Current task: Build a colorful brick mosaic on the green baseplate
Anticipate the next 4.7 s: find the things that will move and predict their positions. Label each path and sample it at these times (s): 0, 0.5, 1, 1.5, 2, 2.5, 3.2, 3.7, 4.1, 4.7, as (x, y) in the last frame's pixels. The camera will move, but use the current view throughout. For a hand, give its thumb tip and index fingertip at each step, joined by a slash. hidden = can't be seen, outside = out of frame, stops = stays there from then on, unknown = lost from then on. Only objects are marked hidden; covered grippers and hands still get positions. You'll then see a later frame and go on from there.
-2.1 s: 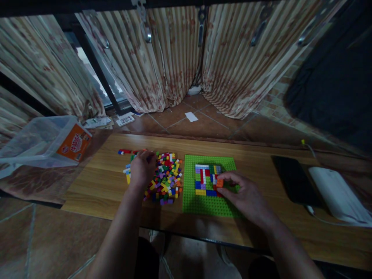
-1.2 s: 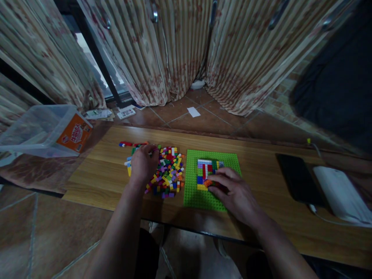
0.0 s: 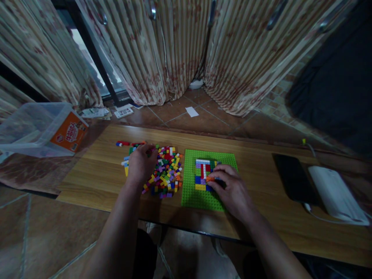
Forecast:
left hand: (156, 150)/(155, 148) (165, 150)/(166, 149) (207, 182)/(209, 185) (206, 180)/(208, 186) (204, 180)/(206, 187) (201, 172)/(205, 174) (182, 165)/(188, 167) (199, 176)/(203, 177) stops
right hand: (209, 180)/(207, 181) (219, 174)/(217, 174) (217, 175)/(218, 175) (215, 174)/(216, 175) (215, 175)/(216, 174) (216, 169)/(217, 173) (212, 173)/(217, 173) (208, 176)/(215, 172) stops

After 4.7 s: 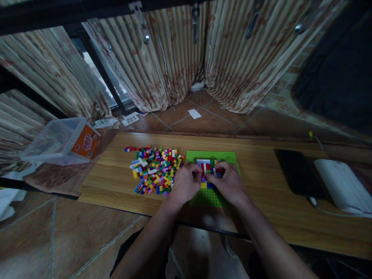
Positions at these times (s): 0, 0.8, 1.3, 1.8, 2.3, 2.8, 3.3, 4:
left hand: (198, 174)/(204, 176) (200, 174)/(205, 176) (200, 174)/(204, 177) (198, 170)/(202, 171) (198, 169)/(201, 168) (209, 177)/(212, 181) (211, 177)/(214, 182) (154, 149)/(157, 150)
right hand: (209, 175)/(214, 169) (211, 172)/(214, 169) (208, 173)/(214, 168) (223, 162)/(223, 163) (231, 157)/(232, 160) (224, 164)/(224, 167) (225, 163)/(227, 164) (190, 177)/(190, 177)

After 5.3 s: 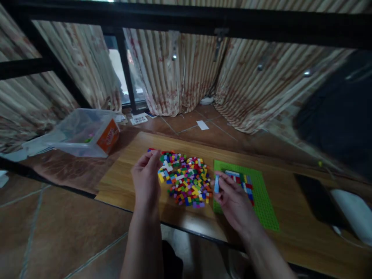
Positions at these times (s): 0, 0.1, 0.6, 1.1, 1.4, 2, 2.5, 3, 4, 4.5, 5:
long light blue brick: (217, 184) (236, 191) (271, 193) (264, 191) (259, 193) (254, 197) (247, 192) (234, 191) (229, 191) (230, 191) (224, 190)
left hand: (162, 152)/(161, 155) (182, 156)/(181, 157) (234, 187)/(237, 186) (232, 183)/(234, 184) (231, 185)/(233, 186) (231, 188)/(234, 190) (225, 185)/(229, 185) (227, 188)/(233, 192) (228, 184)/(230, 192) (229, 185)/(230, 191) (210, 173)/(213, 178)
right hand: (219, 179)/(216, 174) (240, 186)/(235, 179) (275, 194)/(272, 192) (272, 192)/(263, 187) (266, 196)/(259, 190) (251, 201)/(251, 192) (251, 199)/(249, 196) (236, 197)/(235, 199) (230, 198)/(229, 197) stops

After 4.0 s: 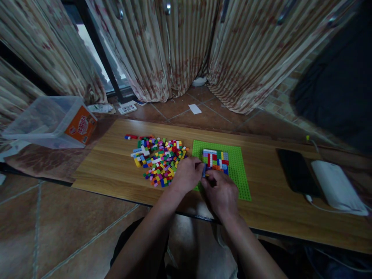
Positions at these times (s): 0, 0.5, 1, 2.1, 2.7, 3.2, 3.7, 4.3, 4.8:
long light blue brick: (204, 170) (204, 171) (197, 170) (183, 171) hidden hidden hidden hidden hidden
white brick: hidden hidden hidden (163, 150) (202, 164) (193, 153) (199, 156) stops
small yellow brick: hidden hidden hidden hidden (203, 173) (196, 161) (201, 165) stops
left hand: (202, 164)/(205, 171) (203, 165)/(205, 171) (183, 155)/(187, 159) (163, 153)/(165, 156) (208, 168)/(205, 171) (198, 156)/(195, 159) (204, 159)/(201, 161) stops
right hand: (204, 177)/(204, 176) (203, 177)/(204, 176) (199, 177)/(201, 176) (190, 174)/(188, 174) (206, 165)/(203, 169) (242, 165)/(239, 164) (232, 165)/(227, 166) (232, 164)/(228, 162) (229, 164)/(227, 163)

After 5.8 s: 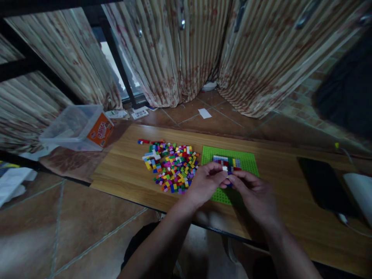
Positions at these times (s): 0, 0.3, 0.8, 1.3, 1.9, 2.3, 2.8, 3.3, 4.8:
white brick: (225, 168) (221, 169) (224, 169) (218, 165) (217, 165) (216, 165) (217, 166) (222, 169) (205, 158)
small yellow brick: (226, 175) (227, 175) (230, 176) (246, 177) (237, 178) (246, 175) (241, 175) (241, 175) (226, 173)
left hand: (233, 172)/(227, 174) (231, 173)/(225, 176) (235, 174)/(230, 179) (227, 168)/(223, 174) (226, 170)/(222, 175) (225, 169)/(221, 175) (226, 170)/(222, 176) (228, 174)/(225, 177) (210, 162)/(209, 157)
right hand: (229, 177)/(227, 177) (226, 178)/(224, 178) (230, 179)/(225, 180) (248, 178)/(246, 178) (239, 174)/(238, 178) (247, 173)/(243, 178) (243, 174)/(239, 177) (245, 173)/(241, 177) (229, 175)/(226, 174)

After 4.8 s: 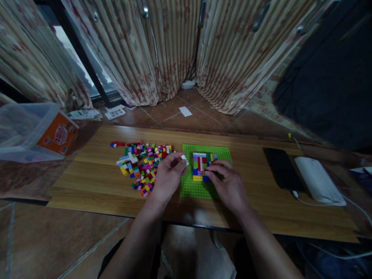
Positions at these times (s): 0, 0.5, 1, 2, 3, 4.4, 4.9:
white brick: (184, 157) (181, 159) (182, 160) (226, 173) (221, 171) (222, 174) (222, 174)
left hand: (189, 161)/(187, 156) (188, 163)/(188, 158) (188, 164)/(188, 158) (205, 172)/(206, 167) (210, 182)/(214, 173) (196, 170)/(196, 158) (201, 173)/(204, 157)
right hand: (207, 171)/(205, 171) (202, 171)/(199, 172) (203, 173)/(198, 175) (224, 176)/(221, 175) (222, 170)/(222, 171) (222, 165)/(219, 164) (229, 166)/(226, 164)

